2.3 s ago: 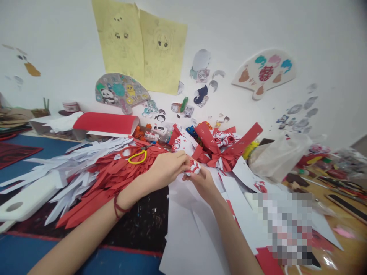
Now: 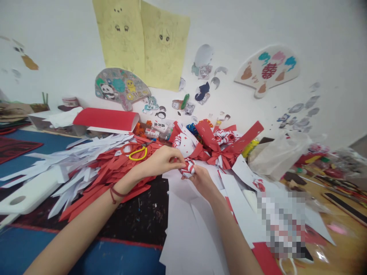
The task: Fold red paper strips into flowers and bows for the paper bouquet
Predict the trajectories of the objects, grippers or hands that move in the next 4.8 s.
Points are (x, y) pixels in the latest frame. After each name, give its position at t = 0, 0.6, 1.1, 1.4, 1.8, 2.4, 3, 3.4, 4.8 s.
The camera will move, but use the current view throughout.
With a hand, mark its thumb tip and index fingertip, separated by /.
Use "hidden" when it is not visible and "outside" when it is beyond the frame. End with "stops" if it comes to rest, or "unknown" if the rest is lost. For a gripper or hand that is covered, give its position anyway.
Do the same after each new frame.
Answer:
red and white folded paper flower: (188, 169) (188, 169) (191, 166) (195, 164) stops
left hand: (186, 166)/(185, 167) (186, 169)/(184, 169) (188, 161)/(188, 164) (190, 166)/(188, 165) (189, 165)/(189, 165) (190, 163)/(188, 163) (193, 162)/(190, 164) (193, 167)/(190, 167) (189, 162)/(185, 163)
right hand: (193, 165)/(185, 169) (193, 166)/(185, 169) (197, 164)/(187, 166) (200, 162)/(191, 162) (202, 162)/(193, 161) (200, 165)/(196, 158) (199, 168)/(196, 162) (197, 168)/(196, 163) (197, 167)/(195, 160)

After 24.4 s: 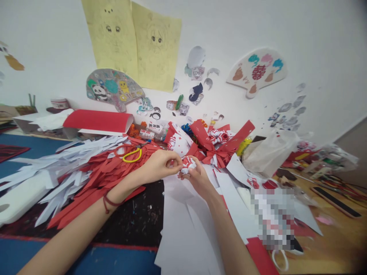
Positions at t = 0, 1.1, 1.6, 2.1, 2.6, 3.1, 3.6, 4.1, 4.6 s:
left hand: (182, 167)/(181, 169) (179, 166)/(179, 166) (181, 166)/(176, 167) (185, 163)/(182, 166) (184, 164)/(182, 166) (184, 162)/(182, 161) (181, 164)/(177, 164) stops

